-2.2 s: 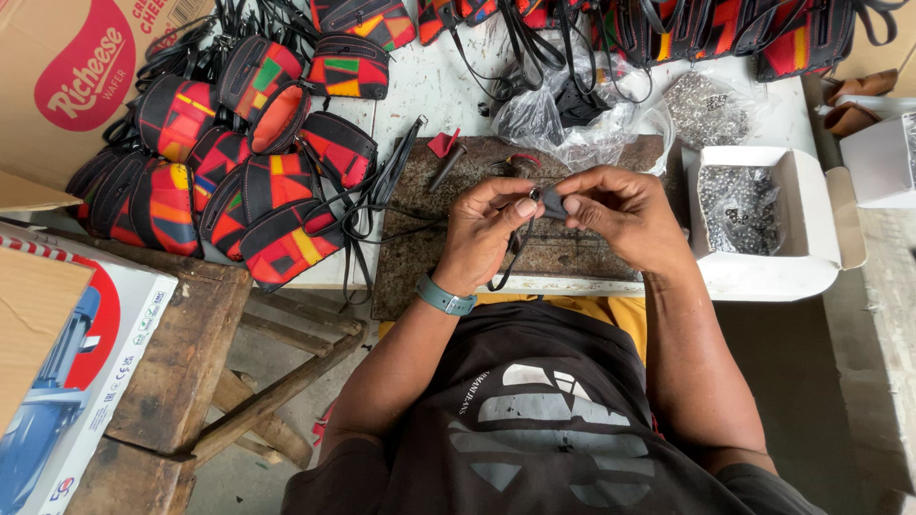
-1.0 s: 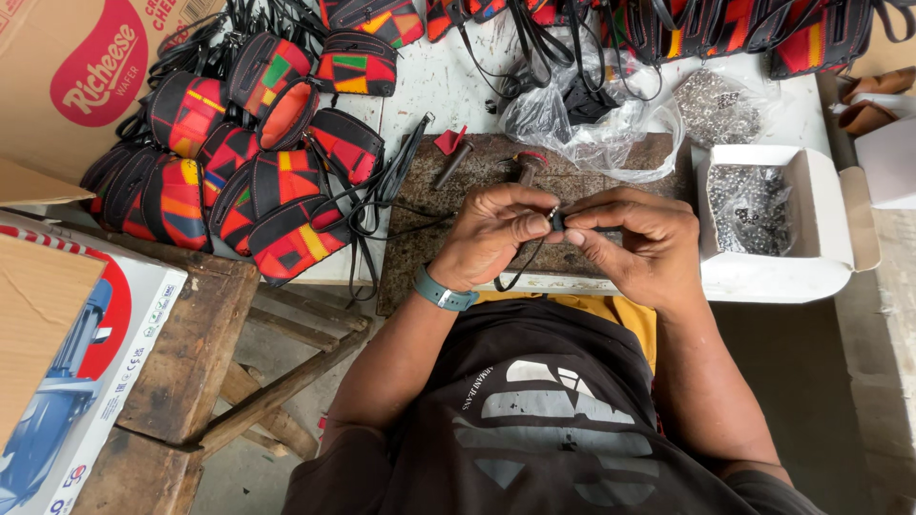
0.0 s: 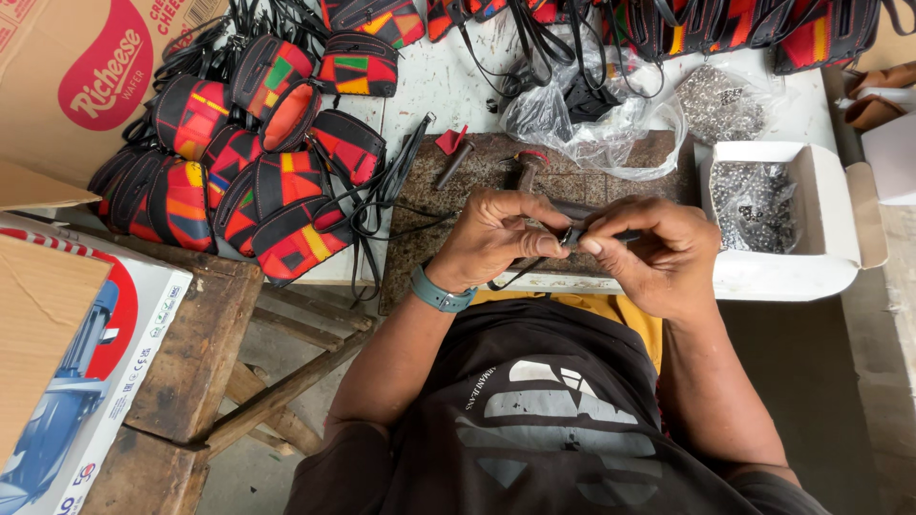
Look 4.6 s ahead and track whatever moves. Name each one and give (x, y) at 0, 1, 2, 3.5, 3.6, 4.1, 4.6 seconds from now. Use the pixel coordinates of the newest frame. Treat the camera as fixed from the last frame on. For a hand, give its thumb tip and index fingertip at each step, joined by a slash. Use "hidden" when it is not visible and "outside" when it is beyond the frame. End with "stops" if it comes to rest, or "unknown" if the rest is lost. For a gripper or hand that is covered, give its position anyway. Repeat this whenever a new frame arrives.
black wrist strap with leather tab: (535, 263) (521, 256) (572, 231) (544, 228) (544, 229) (556, 239) (544, 266)
red and black patchwork pouch: (346, 146) (346, 146) (346, 146) (346, 146) (346, 146) (371, 135) (541, 208)
left hand: (553, 245)/(562, 221) (555, 234)/(557, 211) (569, 244)/(575, 216) (526, 191)/(521, 173) (468, 165)/(464, 150) (389, 111)/(380, 105) (558, 171)/(558, 162)
right hand: (587, 241)/(597, 234) (569, 228)/(578, 220) (587, 240)/(601, 238) (587, 189)/(594, 178) (595, 193)/(600, 182) (597, 196)/(599, 187) (549, 220)/(580, 139)

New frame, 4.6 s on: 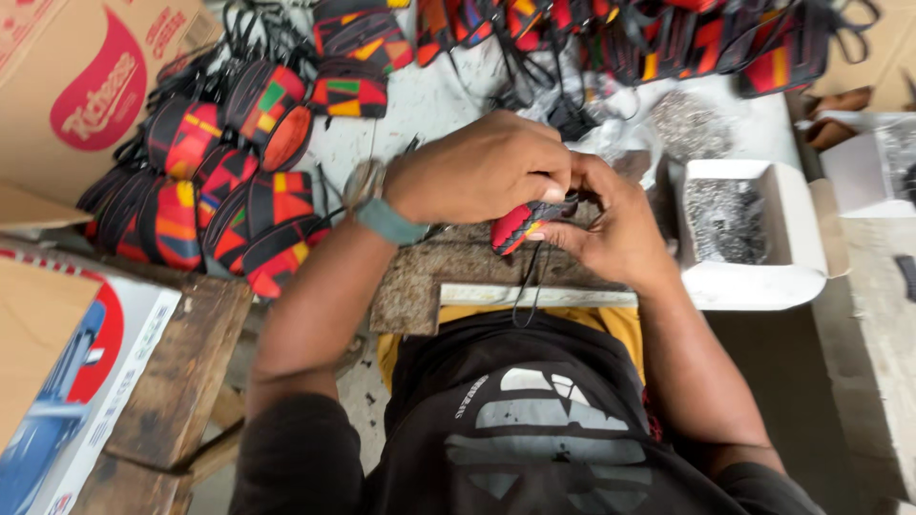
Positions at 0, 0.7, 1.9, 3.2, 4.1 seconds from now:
red and black patchwork pouch: (527, 223) (626, 218) (544, 178) (559, 186) (556, 188)
left hand: (541, 189)/(541, 180) (625, 233)/(610, 188) (558, 172)/(535, 147) (572, 186)/(549, 154) (575, 193)/(550, 157)
right hand: (534, 235)/(562, 159) (698, 243)/(725, 202) (652, 160)/(656, 153) (595, 188)/(608, 166) (592, 202)/(611, 179)

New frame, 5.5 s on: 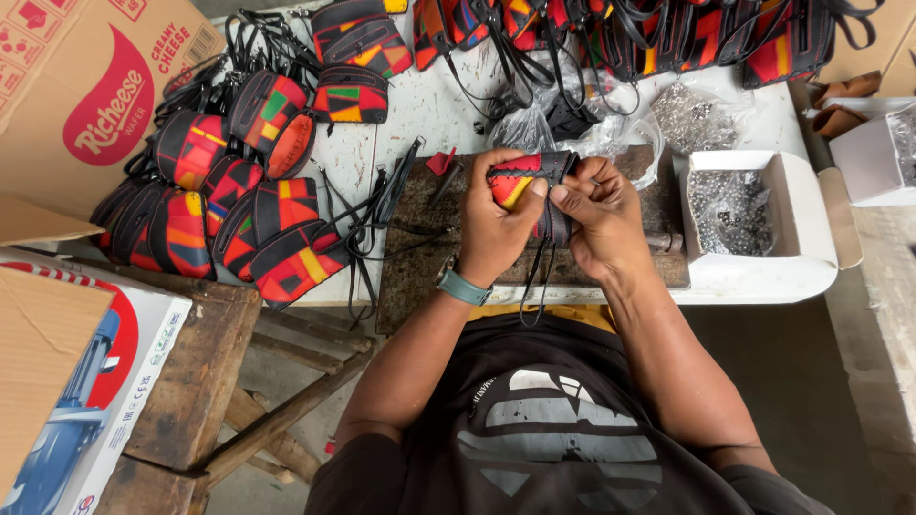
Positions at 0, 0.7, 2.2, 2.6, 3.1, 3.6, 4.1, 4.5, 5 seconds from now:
black wrist strap with leather tab: (541, 272) (529, 272) (524, 274) (525, 276) (527, 270) (522, 281) (541, 266) (553, 240) (597, 158)
red and black patchwork pouch: (530, 183) (527, 180) (517, 184) (529, 194) (509, 171) (535, 212) (513, 265) (487, 219) (497, 193)
left hand: (543, 183)/(519, 154) (541, 185)/(517, 147) (523, 180)/(492, 151) (534, 186)/(507, 161) (519, 165)/(487, 147) (525, 171)/(521, 143) (501, 237)/(501, 232) (461, 217)/(456, 229) (482, 212)/(490, 209)
right hand: (560, 189)/(580, 174) (606, 182)/(613, 162) (557, 180)/(564, 167) (557, 184)/(595, 173) (556, 159)/(592, 114) (547, 189)/(566, 130) (534, 189)/(541, 159) (572, 185)/(569, 176) (604, 180)/(586, 165)

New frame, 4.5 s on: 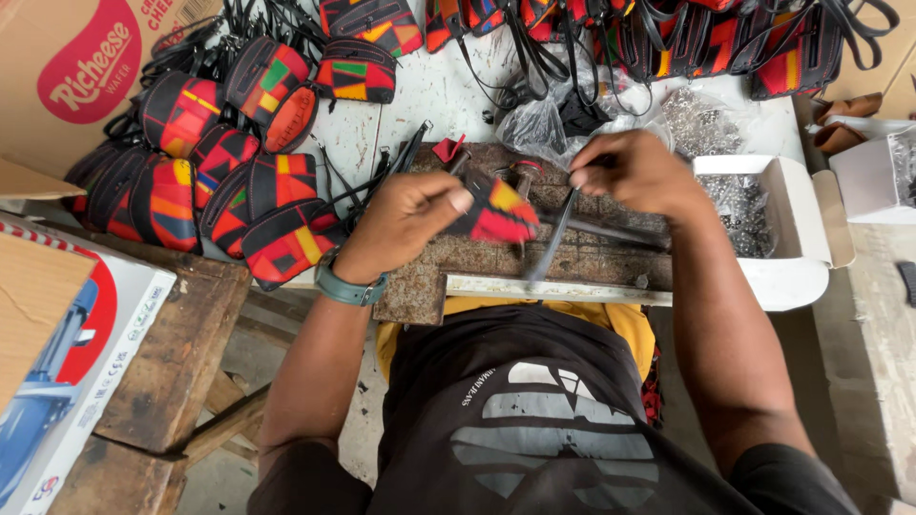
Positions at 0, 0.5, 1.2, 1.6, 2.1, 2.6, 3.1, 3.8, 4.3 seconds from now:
black wrist strap with leather tab: (554, 237) (606, 158) (578, 266) (564, 270) (525, 268) (506, 269) (528, 239) (566, 257) (594, 256)
red and black patchwork pouch: (494, 210) (502, 186) (505, 167) (528, 170) (524, 173) (512, 179) (530, 133) (580, 142) (566, 145)
left hand: (468, 206)/(461, 219) (485, 204)/(494, 201) (498, 191)/(501, 186) (526, 202)/(529, 195) (524, 200)/(523, 201) (507, 189)/(509, 181) (535, 155)/(529, 160) (573, 180)/(564, 188) (586, 194)/(578, 193)
right hand: (577, 184)/(575, 174) (611, 181)/(594, 164) (568, 193)/(568, 187) (551, 202)/(578, 202) (562, 206)/(574, 198) (730, 219)/(733, 228) (737, 208)/(738, 204) (638, 203)/(648, 210) (606, 196)/(653, 184)

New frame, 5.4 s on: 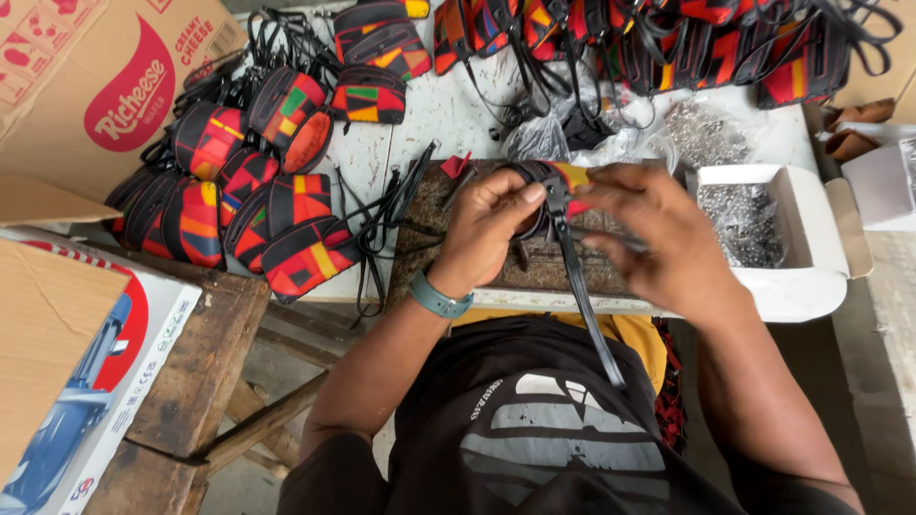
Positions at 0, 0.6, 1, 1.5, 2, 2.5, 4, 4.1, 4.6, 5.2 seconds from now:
black wrist strap with leather tab: (587, 303) (598, 98) (590, 191) (550, 175) (552, 178) (546, 182) (527, 151) (534, 155) (504, 143) (507, 152)
red and black patchwork pouch: (541, 193) (552, 224) (547, 218) (544, 228) (546, 230) (540, 236) (560, 197) (565, 198) (529, 187) (535, 193)
left hand: (539, 194)/(546, 197) (544, 224)/(550, 205) (540, 205)/(547, 202) (542, 211)/(549, 210) (544, 219)/(551, 211) (539, 217)/(541, 216) (541, 197)/(537, 191) (543, 193)/(539, 188) (510, 170)/(507, 180) (514, 174)/(509, 180)
right hand: (584, 243)/(577, 197) (566, 174)/(571, 182) (562, 227)/(582, 206) (572, 208)/(570, 202) (565, 215)/(568, 206) (552, 237)/(565, 225) (739, 208)/(752, 216) (738, 204)/(754, 213) (744, 216)/(759, 208) (723, 196)/(726, 188)

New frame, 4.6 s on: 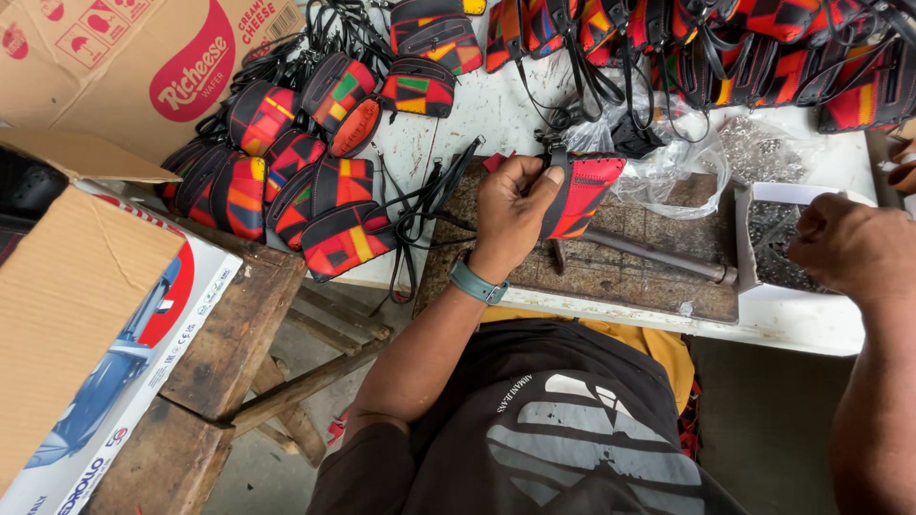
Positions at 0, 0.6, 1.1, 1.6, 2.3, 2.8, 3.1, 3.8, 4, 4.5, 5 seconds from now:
black wrist strap with leather tab: (555, 145) (556, 154) (585, 158) (572, 159) (582, 181) (610, 207) (608, 293) (511, 336) (510, 298) hidden hidden
red and black patchwork pouch: (575, 190) (580, 197) (609, 198) (627, 187) (608, 228) (629, 257) (583, 354) (475, 375) (465, 335) (468, 340) (472, 339)
metal punch rod: (500, 186) (500, 186) (500, 186) (500, 186) (500, 186) (500, 186) (500, 186) (512, 177) (492, 159) (451, 291) (464, 305)
left hand: (559, 171)/(553, 181) (560, 176)/(554, 182) (593, 205)/(589, 203) (614, 224)/(612, 213) (615, 267)/(620, 256) (594, 241)/(604, 238) (582, 302)/(591, 301) (505, 189)/(494, 184) (490, 179)/(480, 178) (470, 301)/(470, 286) (474, 316)/(474, 301)
right hand: (791, 242)/(808, 234) (775, 217)/(779, 210) (609, 216)/(649, 177) (628, 230)/(690, 177) (639, 270)/(691, 181) (625, 280)/(664, 204) (613, 386)/(615, 325) (512, 393)/(514, 378) (502, 353)/(500, 335) (502, 357)/(495, 344) (493, 359)/(491, 336)

